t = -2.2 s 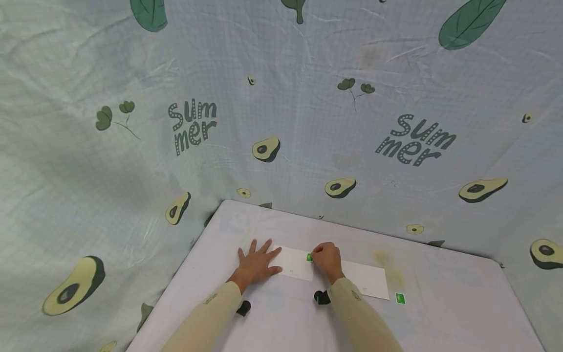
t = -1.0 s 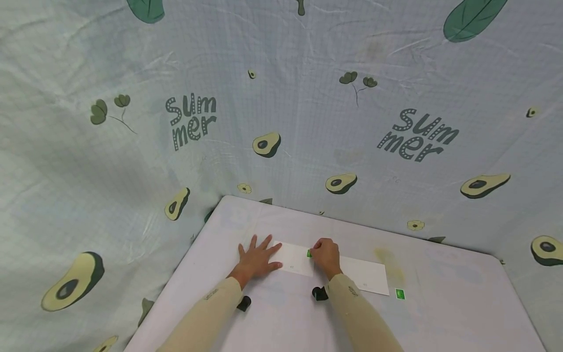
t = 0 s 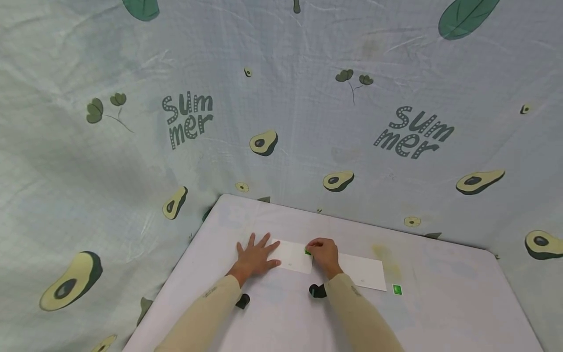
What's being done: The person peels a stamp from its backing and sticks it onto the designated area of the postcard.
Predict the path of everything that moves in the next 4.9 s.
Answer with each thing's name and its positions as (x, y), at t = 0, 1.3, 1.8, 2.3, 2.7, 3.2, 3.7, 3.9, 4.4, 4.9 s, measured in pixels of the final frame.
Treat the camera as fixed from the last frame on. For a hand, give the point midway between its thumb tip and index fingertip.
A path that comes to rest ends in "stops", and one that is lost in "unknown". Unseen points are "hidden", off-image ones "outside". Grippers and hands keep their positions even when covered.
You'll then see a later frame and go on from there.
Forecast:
left hand: (275, 252) (275, 250) (289, 237) unknown
right hand: (304, 248) (309, 250) (313, 238) (319, 233) unknown

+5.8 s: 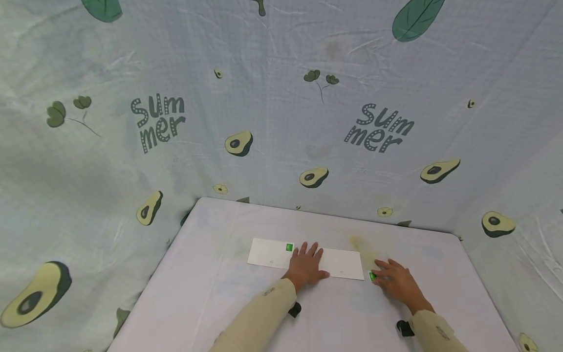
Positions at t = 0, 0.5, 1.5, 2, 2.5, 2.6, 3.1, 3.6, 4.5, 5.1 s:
small green stamp: (373, 277) (373, 277) hidden hidden hidden hidden hidden (376, 274) (372, 273) (369, 262)
right hand: (369, 278) (366, 279) (366, 275) (365, 274) (366, 276) (366, 277) (368, 275) (369, 275) (371, 272) (366, 263)

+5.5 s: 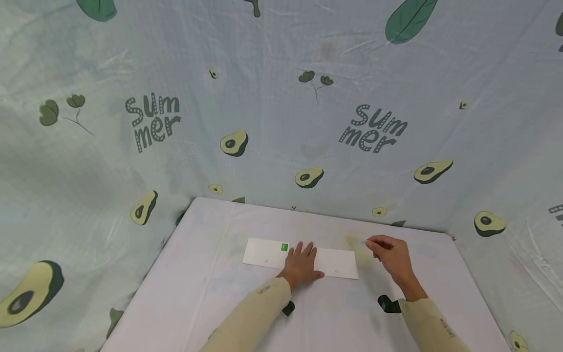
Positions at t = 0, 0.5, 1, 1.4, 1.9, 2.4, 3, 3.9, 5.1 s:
small green stamp: (365, 242) (364, 226) (354, 223) (347, 228) (341, 232) (339, 234) (337, 236) (335, 239) (340, 237)
left hand: (315, 262) (318, 262) (336, 238) (340, 230) (337, 234) (336, 235) (334, 238) (331, 235) (334, 239)
right hand: (363, 241) (362, 225) (354, 222) (347, 225) (341, 233) (339, 240) (335, 243) (336, 243) (340, 239)

